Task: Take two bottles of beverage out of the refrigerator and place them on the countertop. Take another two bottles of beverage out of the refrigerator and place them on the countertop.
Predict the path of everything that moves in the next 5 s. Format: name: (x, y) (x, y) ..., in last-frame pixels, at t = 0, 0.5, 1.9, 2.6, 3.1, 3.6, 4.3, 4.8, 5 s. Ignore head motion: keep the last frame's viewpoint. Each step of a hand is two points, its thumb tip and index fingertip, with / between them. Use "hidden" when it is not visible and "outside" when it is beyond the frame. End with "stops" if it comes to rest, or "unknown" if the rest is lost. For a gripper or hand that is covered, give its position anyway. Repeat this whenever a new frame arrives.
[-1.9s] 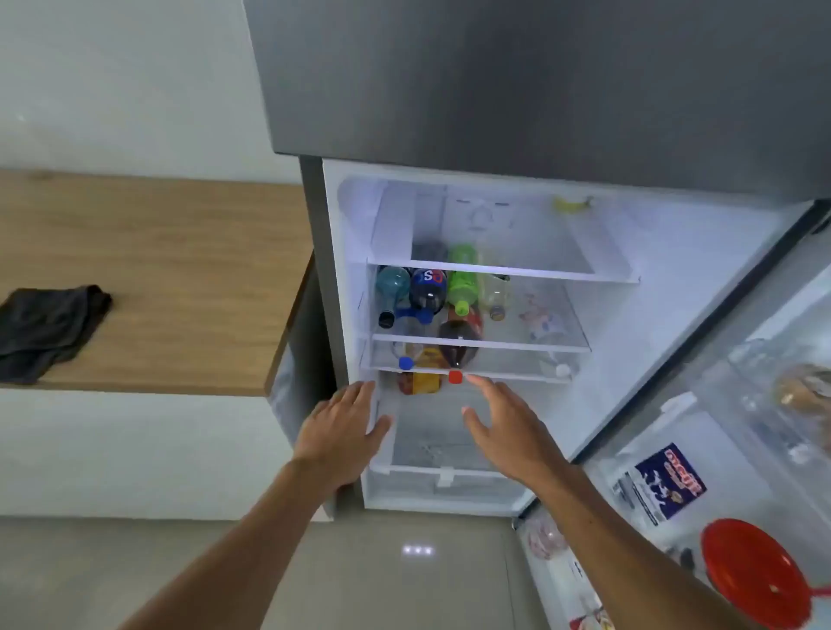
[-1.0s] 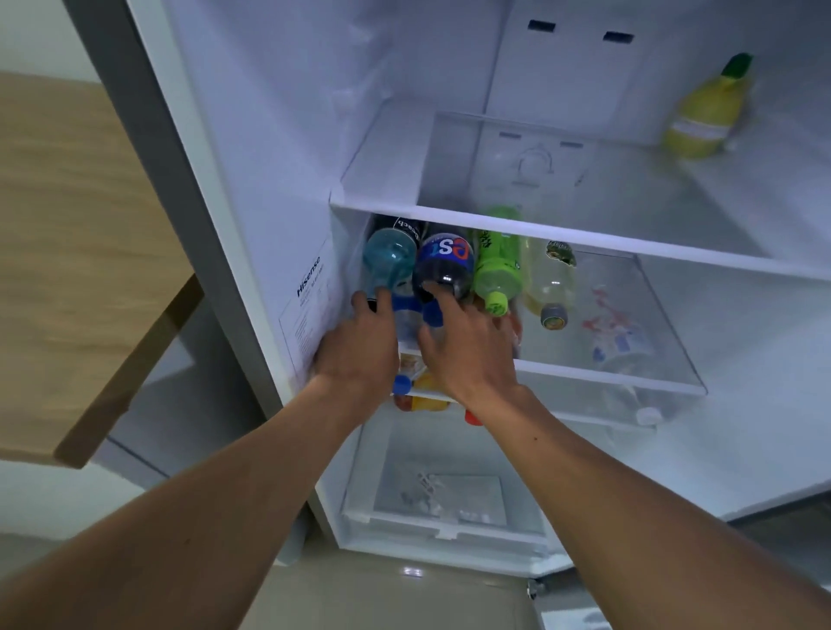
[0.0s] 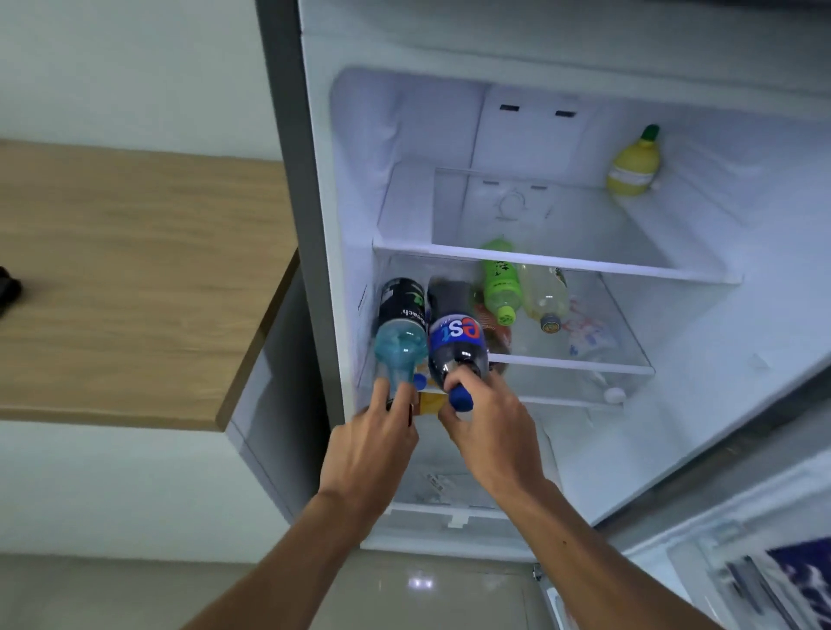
black-capped bottle of blue drink: (401, 331) (413, 452) outside (68, 165) (76, 164) stops
blue-capped cola bottle: (457, 338) (468, 378) (41, 199) (172, 164) (187, 159) stops
left hand: (407, 417)/(402, 394) (420, 429)/(412, 404) outside outside/(5, 7) outside (21, 176)/(36, 159) (494, 343)/(475, 336) (509, 330)/(498, 317) (507, 324)/(504, 310)
right hand: (439, 403)/(446, 389) (481, 355)/(487, 341) outside outside/(119, 12) outside (45, 151)/(64, 135) (575, 352)/(568, 341) (549, 337)/(559, 326) (538, 331)/(550, 317)

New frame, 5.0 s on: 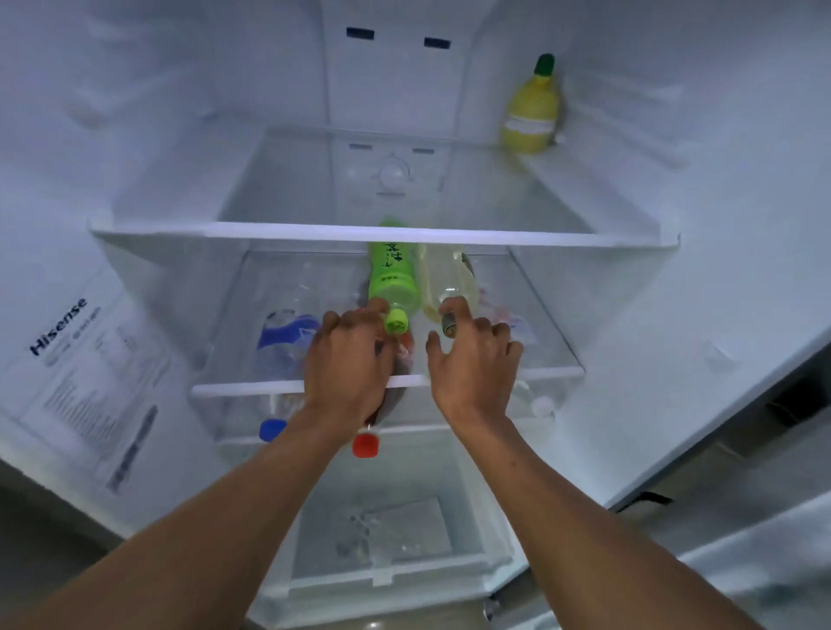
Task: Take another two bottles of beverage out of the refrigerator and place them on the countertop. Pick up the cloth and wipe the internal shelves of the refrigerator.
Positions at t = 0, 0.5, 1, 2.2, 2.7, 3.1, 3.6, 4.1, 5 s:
green tea bottle: (393, 274) (377, 290) (327, 369) hidden outside outside stops
clear bottle of pale yellow drink: (447, 279) (430, 288) (399, 341) hidden outside outside stops
left hand: (388, 334)/(384, 314) (390, 348)/(375, 325) (358, 466)/(326, 425) unknown
right hand: (433, 337)/(446, 317) (425, 346)/(430, 331) (396, 430)/(400, 408) unknown

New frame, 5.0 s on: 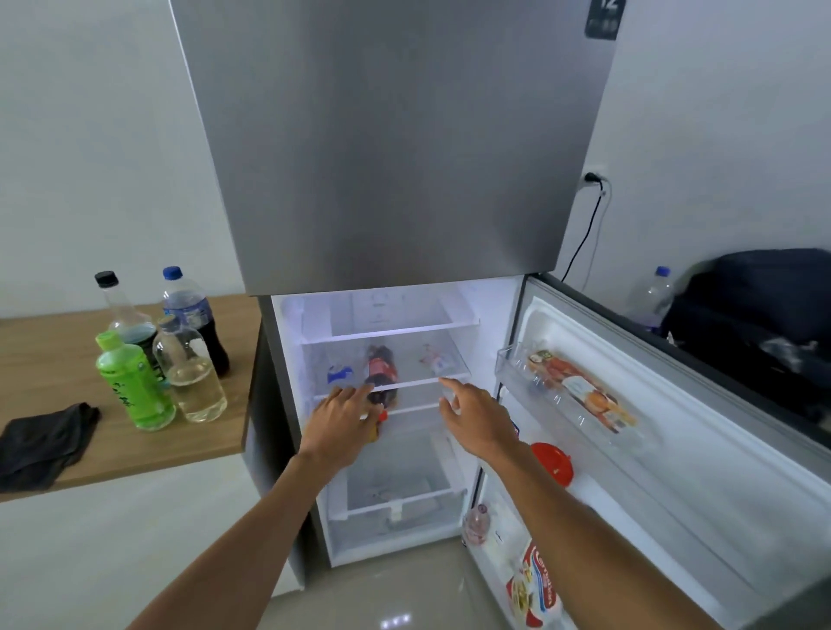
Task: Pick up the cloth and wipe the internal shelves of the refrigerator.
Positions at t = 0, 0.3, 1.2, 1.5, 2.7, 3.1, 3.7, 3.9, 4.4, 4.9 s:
dark gray cloth: (44, 446) (44, 446) (44, 446) (44, 446) (9, 435) (112, 443) (364, 405) (394, 390) (425, 372) (435, 368)
left hand: (379, 408)/(372, 386) (387, 418)/(382, 400) (17, 471)/(15, 455) outside outside (62, 431)/(66, 418) (338, 391)/(344, 380) (370, 381)/(375, 372) (409, 360)/(415, 355) (398, 358)/(397, 351)
right hand: (444, 397)/(442, 377) (454, 407)/(452, 385) (105, 436)/(110, 419) (39, 430)/(53, 417) (43, 410)/(51, 404) (142, 414)/(146, 404) (391, 391)/(388, 383) (420, 381)/(416, 373) (447, 362)/(450, 356) (416, 365)/(424, 353)

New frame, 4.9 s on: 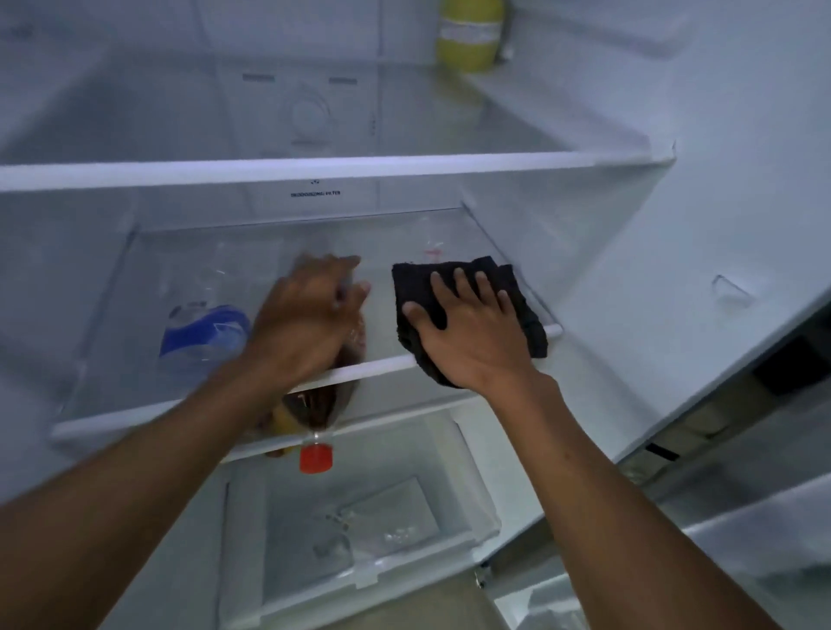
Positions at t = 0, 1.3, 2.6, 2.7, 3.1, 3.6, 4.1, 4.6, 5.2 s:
dark gray cloth: (467, 312) (408, 246) (348, 310) (411, 287) (415, 245) (291, 326) (341, 246) (221, 353) (347, 248)
left hand: (362, 282)/(360, 262) (272, 279)/(238, 240) (204, 270)/(180, 247) (205, 280)/(178, 254) (165, 350)/(166, 329) (159, 352)/(165, 333) (162, 332)/(124, 293) (122, 334)/(118, 311) (131, 316)/(112, 284)
right hand: (417, 302)/(434, 270) (384, 236)/(377, 221) (361, 311)/(335, 294) (414, 290)/(393, 271) (396, 228)/(395, 223) (275, 326)/(246, 308) (313, 239)/(319, 225) (173, 368)/(128, 334) (315, 236)/(339, 218)

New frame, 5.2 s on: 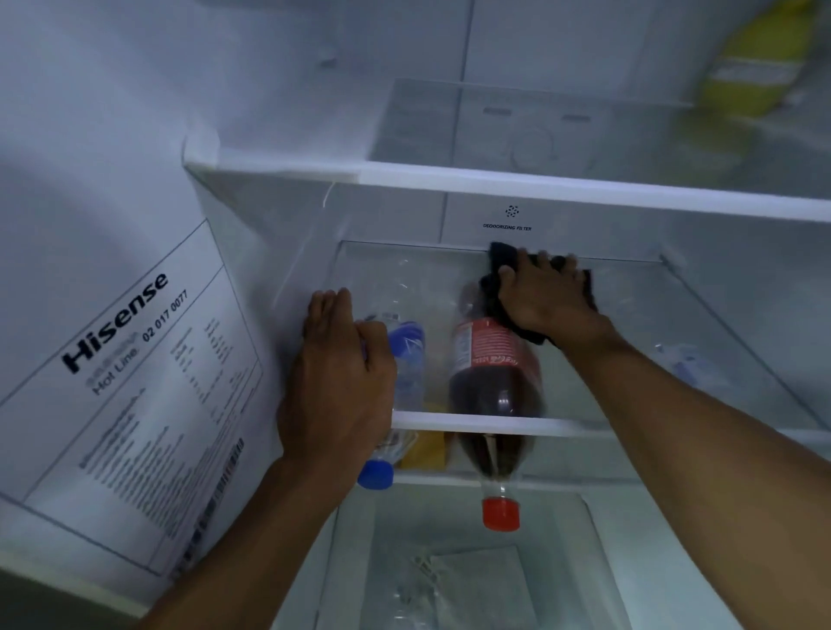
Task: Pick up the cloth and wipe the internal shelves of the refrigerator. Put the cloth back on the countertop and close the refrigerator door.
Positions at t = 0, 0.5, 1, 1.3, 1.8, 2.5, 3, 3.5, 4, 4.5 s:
dark gray cloth: (530, 286) (432, 364) (633, 308) (509, 283) (593, 300) (491, 337) (478, 445) (488, 458) (468, 620) hidden
left hand: (364, 319)/(345, 285) (359, 320)/(344, 283) (398, 334)/(374, 306) (385, 335)/(365, 312) (380, 333)/(359, 302) (377, 357)/(365, 324) (395, 415)/(394, 386) (426, 403)/(418, 395) (330, 575)/(347, 514) unknown
right hand: (506, 269)/(526, 254) (411, 355)/(396, 309) (630, 288)/(627, 270) (509, 269)/(511, 274) (592, 296)/(570, 261) (480, 336)/(467, 308) (477, 444)/(447, 405) (493, 392)/(478, 347) (533, 561)/(604, 555) unknown

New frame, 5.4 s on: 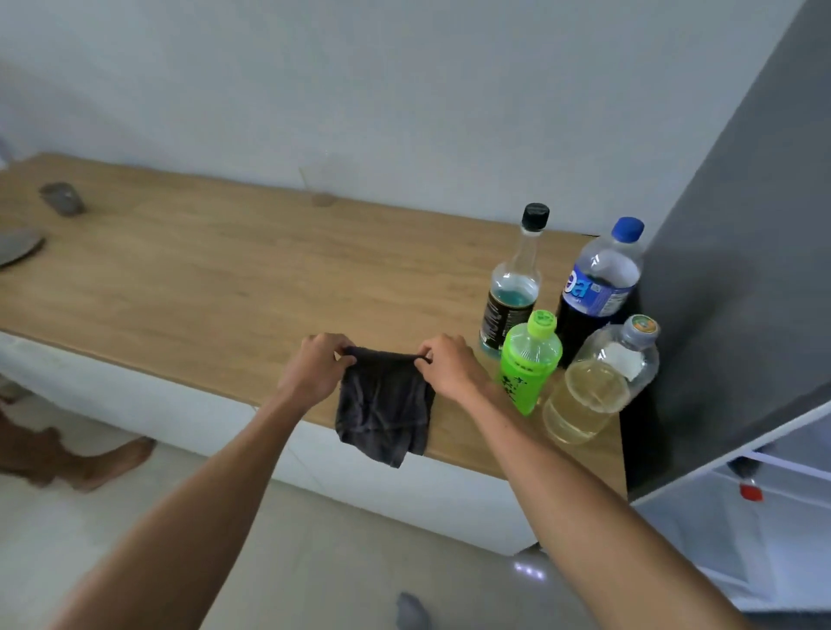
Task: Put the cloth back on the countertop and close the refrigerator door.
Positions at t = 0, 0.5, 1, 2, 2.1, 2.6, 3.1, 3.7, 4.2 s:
dark gray cloth: (384, 401) (381, 387) (388, 379) stops
left hand: (350, 357)/(355, 357) (361, 350)/(352, 334) (353, 364)/(341, 333) unknown
right hand: (416, 361)/(417, 365) (417, 348)/(418, 330) (422, 378)/(427, 340) unknown

